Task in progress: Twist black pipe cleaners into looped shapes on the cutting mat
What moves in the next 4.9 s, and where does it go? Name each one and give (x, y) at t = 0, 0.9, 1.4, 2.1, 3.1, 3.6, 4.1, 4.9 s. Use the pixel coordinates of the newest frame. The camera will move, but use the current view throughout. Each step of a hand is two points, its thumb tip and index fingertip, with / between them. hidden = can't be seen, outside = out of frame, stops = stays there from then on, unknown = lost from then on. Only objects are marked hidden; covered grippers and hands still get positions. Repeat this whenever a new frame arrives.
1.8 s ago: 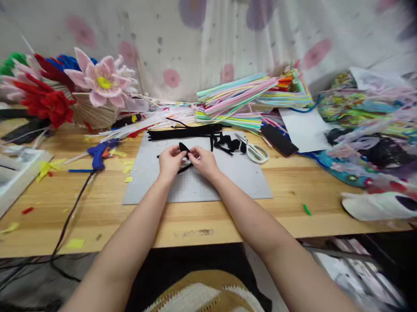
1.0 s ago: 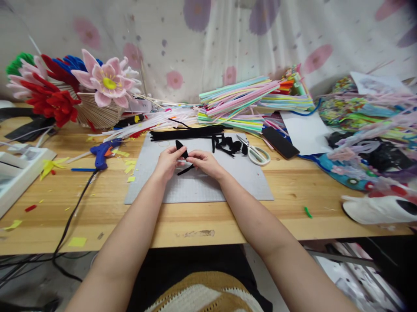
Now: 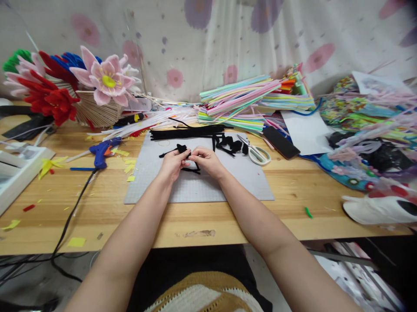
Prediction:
black pipe cleaner petal shape: (183, 150) (186, 153) (186, 151) (191, 153) (193, 150) (190, 153) (187, 153) (187, 151)
left hand: (193, 149)/(188, 153) (186, 146)/(186, 150) (191, 150)/(187, 149) (189, 146)/(185, 156) (196, 148)/(191, 150) (194, 155)/(190, 153) (188, 156)/(186, 150) (188, 154)/(185, 156)
right hand: (188, 157)/(192, 160) (192, 157)/(196, 160) (192, 159)/(193, 159) (194, 148)/(200, 155) (200, 143)/(199, 154) (194, 153)/(193, 154) stops

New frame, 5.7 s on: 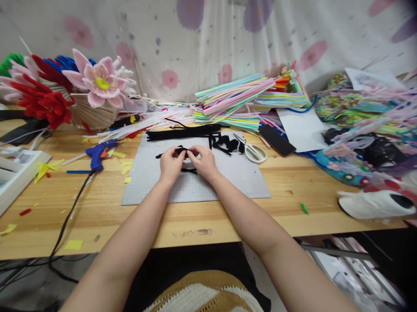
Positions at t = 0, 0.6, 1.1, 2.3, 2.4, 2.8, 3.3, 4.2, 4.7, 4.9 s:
black pipe cleaner petal shape: (184, 152) (185, 151) (184, 152) (181, 151) (182, 153) (180, 151) (180, 154) (180, 151) (181, 150) (214, 127)
left hand: (186, 151)/(185, 150) (193, 156)/(189, 145) (190, 156)/(186, 148) (182, 148)/(176, 146) (179, 146)/(176, 145) (182, 149)/(177, 146) (186, 149)/(183, 150) (187, 149)/(182, 152) (179, 144)/(179, 148) (173, 143)/(174, 145)
right hand: (189, 152)/(187, 153) (191, 147)/(190, 149) (193, 146)/(193, 149) (188, 155)/(187, 155) (188, 160)/(186, 158) (188, 160)/(186, 157) (184, 165)/(185, 162) (184, 154)/(185, 163) (186, 159)/(184, 159) (211, 139)/(209, 139)

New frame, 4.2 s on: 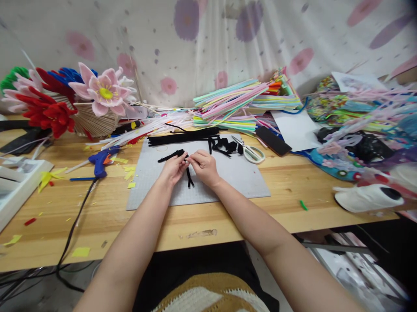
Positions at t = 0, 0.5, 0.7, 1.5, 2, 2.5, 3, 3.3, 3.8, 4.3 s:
black pipe cleaner petal shape: (182, 155) (183, 154) (213, 131) (217, 143) (219, 145) (222, 143) (222, 143) (222, 143) hidden hidden
long black pipe cleaner: hidden hidden hidden hidden hidden hidden hidden (186, 134) (184, 125) (181, 139)
left hand: (188, 152)/(184, 156) (181, 149)/(180, 152) (175, 148)/(176, 149) (178, 153)/(179, 152) (172, 151)/(174, 151) (176, 159)/(175, 157) (165, 156)/(170, 148) (164, 153)/(166, 145) (169, 146)/(174, 143) (166, 142)/(171, 145)
right hand: (187, 158)/(187, 166) (188, 162)/(186, 163) (211, 142)/(209, 142) (221, 149)/(220, 145) (219, 150)/(219, 142) (197, 162)/(196, 159) (192, 138)/(189, 137) (193, 134)/(190, 132) (196, 124)/(189, 120) (195, 142)/(194, 143)

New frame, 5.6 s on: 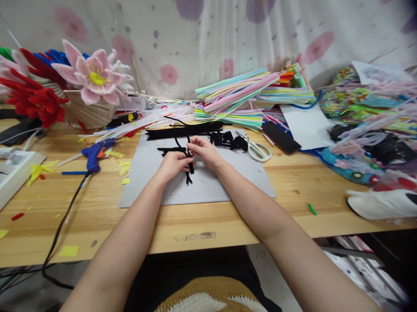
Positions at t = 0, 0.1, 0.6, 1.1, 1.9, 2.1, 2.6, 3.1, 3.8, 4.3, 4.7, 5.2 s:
short folded black pipe cleaner: (188, 178) (188, 178) (188, 178) (188, 178) (188, 178) (188, 178) (188, 178) (188, 178) (188, 178) (188, 178) (193, 166) (191, 156)
long black pipe cleaner: (188, 151) (188, 151) (193, 153) (195, 152) (196, 153) (197, 153) (197, 154) (195, 147) (170, 139) (160, 143) (168, 145) (170, 144)
left hand: (196, 159)/(193, 162) (195, 160)/(193, 162) (200, 164)/(199, 164) (196, 162)/(195, 161) (197, 164)/(198, 164) (198, 164)/(198, 164) (199, 166)/(198, 166) (190, 156)/(190, 157) (153, 133)/(162, 134) (171, 140)/(169, 142) (175, 143)/(173, 142) (178, 144)/(175, 143)
right hand: (186, 144)/(191, 146) (186, 145)/(190, 146) (194, 144)/(186, 146) (196, 141)/(193, 142) (200, 133)/(198, 135) (200, 133)/(201, 136) (202, 134)/(205, 134) (204, 132)/(207, 135) (184, 153)/(187, 152) (181, 163)/(183, 159) (186, 160)/(184, 152) (191, 152)/(189, 144)

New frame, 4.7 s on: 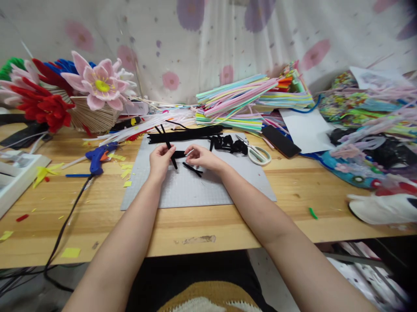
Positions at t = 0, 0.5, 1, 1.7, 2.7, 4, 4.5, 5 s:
short folded black pipe cleaner: (193, 170) (191, 160) (187, 156) (184, 154) (183, 153) hidden hidden hidden
long black pipe cleaner: (169, 148) (171, 148) (171, 149) (173, 150) (172, 150) (156, 151) (157, 155) (158, 157)
left hand: (176, 147)/(174, 145) (179, 148)/(176, 146) (180, 151)/(177, 150) (181, 149)/(177, 150) (179, 148)/(175, 149) (146, 139)/(151, 143) (129, 138)/(139, 144) (135, 137)/(142, 137)
right hand: (187, 163)/(185, 155) (192, 155)/(189, 148) (191, 150)/(191, 147) (189, 150)/(189, 146) (190, 151)/(189, 148) (179, 164)/(185, 174) (173, 168)/(173, 158) (167, 169)/(171, 174)

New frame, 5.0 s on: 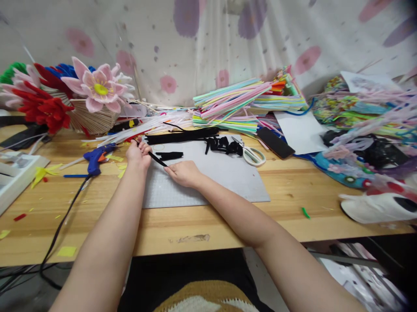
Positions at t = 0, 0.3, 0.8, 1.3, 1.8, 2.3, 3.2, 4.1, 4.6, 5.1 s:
short folded black pipe cleaner: hidden hidden hidden hidden hidden hidden (178, 144) (181, 160) (192, 150) (192, 155)
long black pipe cleaner: (155, 158) (155, 156) (159, 150) (162, 148) (151, 144) (163, 140) (155, 145) (172, 150) (183, 153) (183, 154)
left hand: (133, 138)/(140, 138) (141, 134)/(138, 133) (134, 118)/(143, 120) (145, 124)/(147, 124) (124, 116)/(129, 116) (166, 144)/(169, 145) (160, 147)/(161, 147) (181, 157)/(179, 159) (184, 161)/(185, 160) (182, 161)/(184, 156)
right hand: (163, 169)/(168, 174) (163, 169)/(169, 177) (162, 167)/(169, 164) (169, 158)/(171, 164) (172, 161)/(173, 166) (172, 159)/(175, 165) (181, 147)/(181, 147) (184, 163)/(182, 161) (193, 147)/(196, 149) (193, 152)/(194, 153)

